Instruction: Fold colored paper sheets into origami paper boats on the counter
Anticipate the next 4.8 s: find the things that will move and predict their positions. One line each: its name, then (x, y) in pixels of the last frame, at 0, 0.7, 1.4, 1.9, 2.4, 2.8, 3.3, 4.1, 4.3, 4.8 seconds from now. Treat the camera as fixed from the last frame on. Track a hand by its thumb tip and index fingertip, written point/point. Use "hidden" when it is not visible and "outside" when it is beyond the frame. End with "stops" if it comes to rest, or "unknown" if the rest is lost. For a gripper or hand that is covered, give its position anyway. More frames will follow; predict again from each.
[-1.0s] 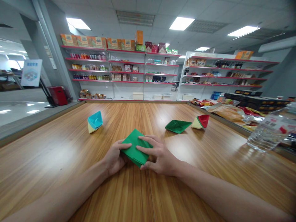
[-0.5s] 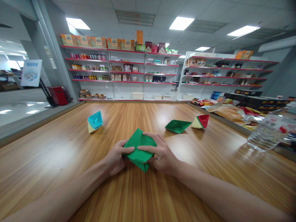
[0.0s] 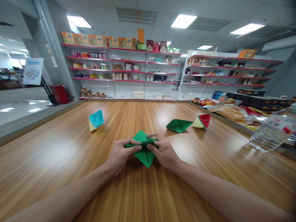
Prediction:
green folded origami paper: (144, 148) (141, 152) (141, 151) (143, 151) (143, 153) (142, 153) (142, 159) (142, 160) (141, 159) (141, 157)
left hand: (142, 146)/(141, 146) (141, 143)/(143, 145) (140, 142)/(142, 142) (138, 141)/(141, 146) (141, 145)/(143, 150) (139, 143)/(141, 153) (140, 144)/(141, 153) (139, 143)/(140, 150) (139, 144)/(140, 150) (138, 140)/(138, 146)
right hand: (148, 145)/(145, 149) (148, 144)/(148, 141) (148, 142)/(146, 142) (151, 143)/(152, 148) (150, 144)/(149, 139) (150, 142)/(151, 146) (149, 143)/(151, 147) (150, 140)/(152, 152) (147, 144)/(151, 153) (149, 140)/(148, 143)

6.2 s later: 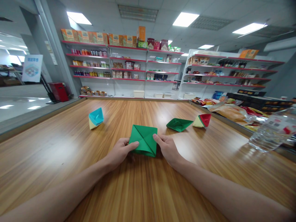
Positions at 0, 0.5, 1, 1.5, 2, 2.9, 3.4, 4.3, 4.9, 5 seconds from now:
green folded origami paper: (143, 139) (146, 140) (146, 142) (144, 140) (143, 142) (142, 136) (140, 135) (138, 143) (147, 127) (143, 136)
left hand: (139, 142)/(139, 150) (143, 145)/(145, 151) (141, 143)/(141, 153) (139, 140)/(138, 148) (139, 137)/(142, 146) (141, 142)/(144, 139) (141, 143)/(142, 140) (129, 131)/(134, 138) (128, 130)/(141, 139) (127, 129)/(141, 137)
right hand: (154, 134)/(156, 146) (145, 147)/(143, 148) (145, 148)/(143, 151) (146, 148)/(147, 158) (146, 152)/(149, 161) (149, 140)/(152, 154) (150, 139)/(151, 155) (145, 148)/(150, 165) (153, 136)/(154, 145) (154, 140)/(148, 139)

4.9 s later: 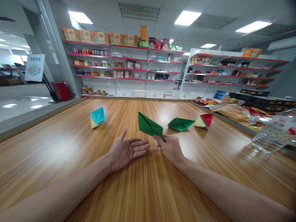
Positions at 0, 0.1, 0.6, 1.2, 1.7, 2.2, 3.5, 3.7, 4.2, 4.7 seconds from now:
green folded origami paper: (149, 126) (145, 136) (140, 155) (139, 155) (141, 149) (141, 145) (143, 142) (142, 143) (140, 144) (139, 153)
left hand: (130, 129)/(143, 138) (129, 128)/(143, 137) (141, 141)/(144, 143) (139, 140)/(143, 141) (141, 152)/(145, 139) (144, 151)/(149, 140) (144, 146)/(146, 152) (143, 145)/(145, 150) (142, 141)/(144, 145) (144, 143)/(140, 155)
right hand: (155, 135)/(156, 144) (156, 140)/(150, 138) (156, 146)/(144, 138) (150, 160)/(137, 161) (146, 158)/(141, 153) (147, 150)/(145, 149) (149, 147)/(147, 140) (150, 147)/(147, 138) (152, 141)/(149, 138) (153, 139)/(152, 150)

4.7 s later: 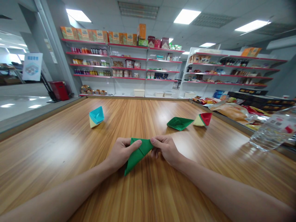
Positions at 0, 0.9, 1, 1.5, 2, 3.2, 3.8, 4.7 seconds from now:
green folded origami paper: (137, 152) (140, 141) (141, 141) (142, 145) (143, 168) (144, 155) (143, 152) (144, 151)
left hand: (142, 142)/(138, 154) (139, 137)/(138, 151) (137, 137)/(137, 151) (140, 140)/(139, 149) (143, 140)/(135, 156) (143, 143)/(145, 140) (150, 156)/(151, 133) (142, 151)/(148, 134)
right hand: (151, 138)/(150, 149) (140, 151)/(143, 162) (140, 153)/(144, 162) (143, 146)/(144, 162) (137, 160)/(151, 173) (145, 152)/(152, 161) (146, 147)/(146, 153) (149, 143)/(144, 136)

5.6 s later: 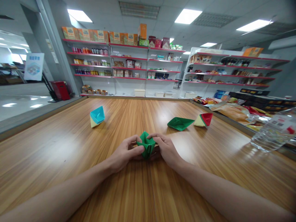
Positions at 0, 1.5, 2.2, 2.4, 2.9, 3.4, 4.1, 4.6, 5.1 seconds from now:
green folded origami paper: (146, 145) (144, 149) (149, 152) (151, 153) (152, 153) (141, 140) (142, 144) (143, 149) (142, 150)
left hand: (144, 147)/(142, 148) (147, 145)/(149, 145) (137, 136)/(143, 137) (144, 154)/(151, 142) (146, 155)/(154, 149) (141, 140)/(142, 143) (141, 137)/(142, 142) (142, 139)/(142, 145) (141, 140)/(139, 146)
right hand: (153, 137)/(148, 138) (147, 142)/(143, 141) (148, 138)/(150, 145) (148, 141)/(146, 145) (148, 147)/(147, 155) (141, 146)/(144, 162) (145, 147)/(152, 161) (146, 149)/(153, 166) (145, 149)/(150, 164)

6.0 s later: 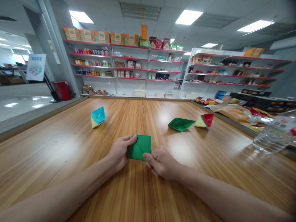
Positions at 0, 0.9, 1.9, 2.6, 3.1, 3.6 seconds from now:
left hand: (140, 136)/(140, 141) (143, 144)/(142, 140) (141, 141)/(143, 140) (140, 139)/(143, 138) (136, 133)/(137, 137) (126, 132)/(129, 133)
right hand: (143, 154)/(154, 172) (149, 146)/(144, 137) (149, 147)/(145, 138) (150, 145)/(151, 141) (153, 140)/(149, 143) (155, 134)/(152, 140)

